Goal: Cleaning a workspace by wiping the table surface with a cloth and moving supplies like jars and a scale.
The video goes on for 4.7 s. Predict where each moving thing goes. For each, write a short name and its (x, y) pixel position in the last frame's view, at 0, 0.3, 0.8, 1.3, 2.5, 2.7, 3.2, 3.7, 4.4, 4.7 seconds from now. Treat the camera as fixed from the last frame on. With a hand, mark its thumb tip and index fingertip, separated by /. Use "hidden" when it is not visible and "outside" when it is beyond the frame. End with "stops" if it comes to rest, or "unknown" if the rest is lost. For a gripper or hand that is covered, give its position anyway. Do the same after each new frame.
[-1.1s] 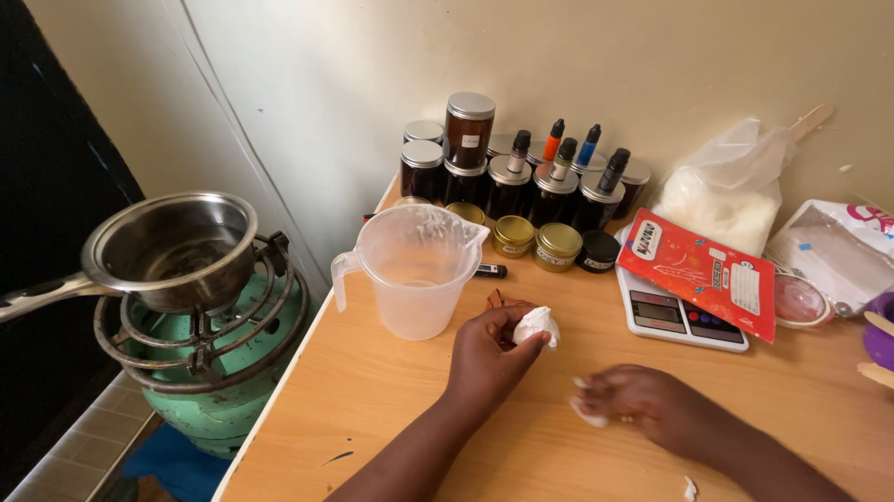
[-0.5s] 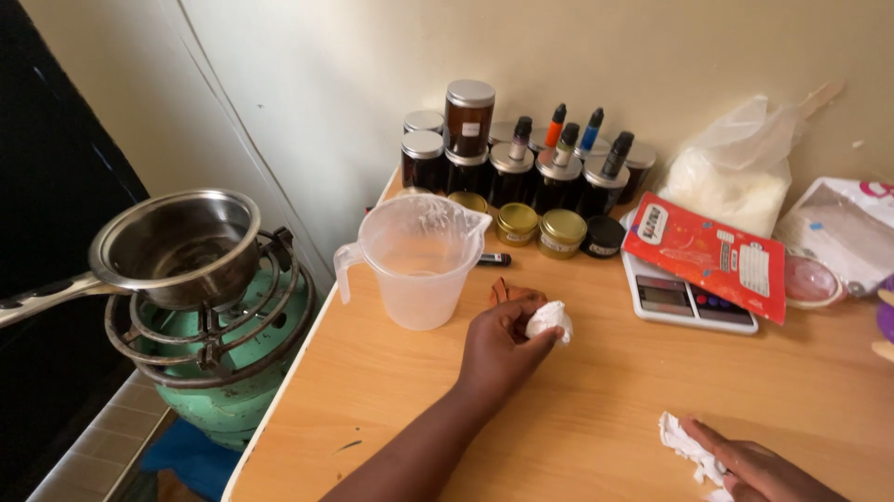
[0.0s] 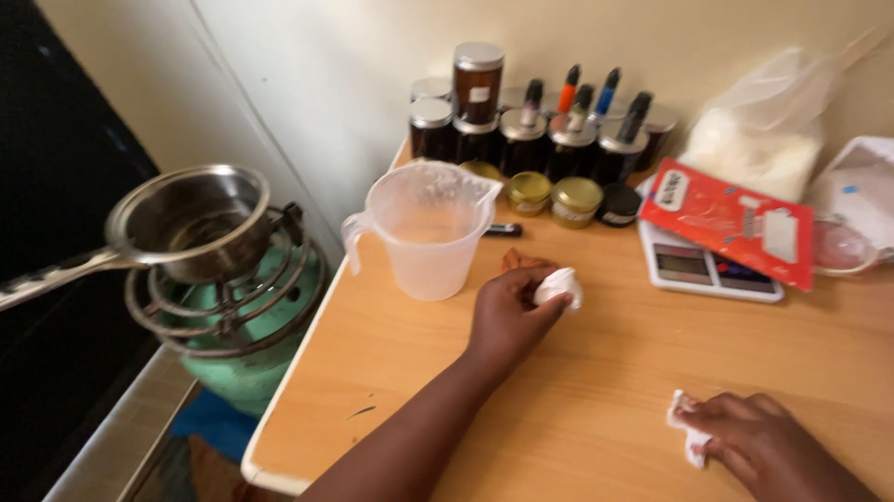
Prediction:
balled-up white tissue: (559, 287) (557, 289) (555, 287) (554, 289) (557, 291) (559, 291) (561, 293) (575, 299) (569, 296) (564, 293)
small crumpled white tissue: (689, 430) (681, 412) (726, 385) (747, 377) (646, 412) (654, 423) (722, 430) (741, 456) (730, 378) (673, 327)
left hand: (568, 300)/(565, 275) (568, 301)/(561, 274) (566, 299)/(563, 275) (564, 302)/(561, 279) (568, 304)/(565, 280) (570, 304)/(565, 278) (571, 306)/(565, 283) (585, 313)/(582, 292) (579, 308)/(574, 288) (573, 305)/(569, 288)
right hand: (699, 453)/(673, 420) (686, 426)/(670, 418) (714, 376)/(702, 370) (741, 367)/(749, 351) (657, 432)/(630, 416) (650, 463)/(636, 435) (723, 462)/(706, 452) (753, 501)/(718, 445) (731, 381)/(721, 368) (703, 329)/(661, 325)

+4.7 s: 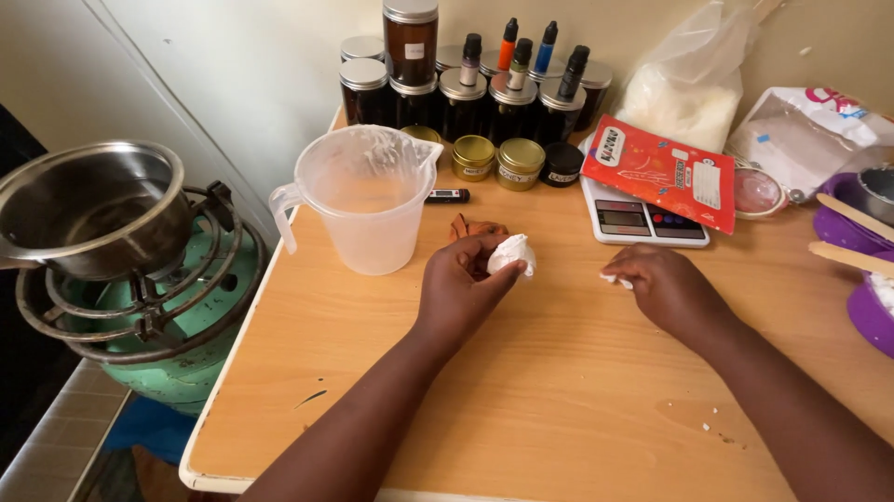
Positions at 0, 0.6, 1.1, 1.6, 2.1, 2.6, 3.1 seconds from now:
balled-up white tissue: (511, 254) (524, 260) (517, 259) (517, 257) (496, 245) (538, 267) (489, 251)
small crumpled white tissue: (616, 279) (721, 419) (637, 393) (541, 369) (551, 255) (544, 269) (497, 254)
left hand: (521, 265)/(516, 249) (534, 272)/(530, 252) (530, 270)/(524, 250) (528, 269)/(524, 249) (511, 256)/(491, 234) (538, 305)/(538, 244) (512, 265)/(505, 248)
right hand: (643, 278)/(605, 278) (737, 450)/(706, 394) (658, 416)/(619, 391) (547, 376)/(527, 342) (564, 255)/(554, 242) (541, 284)/(544, 238) (554, 296)/(537, 278)

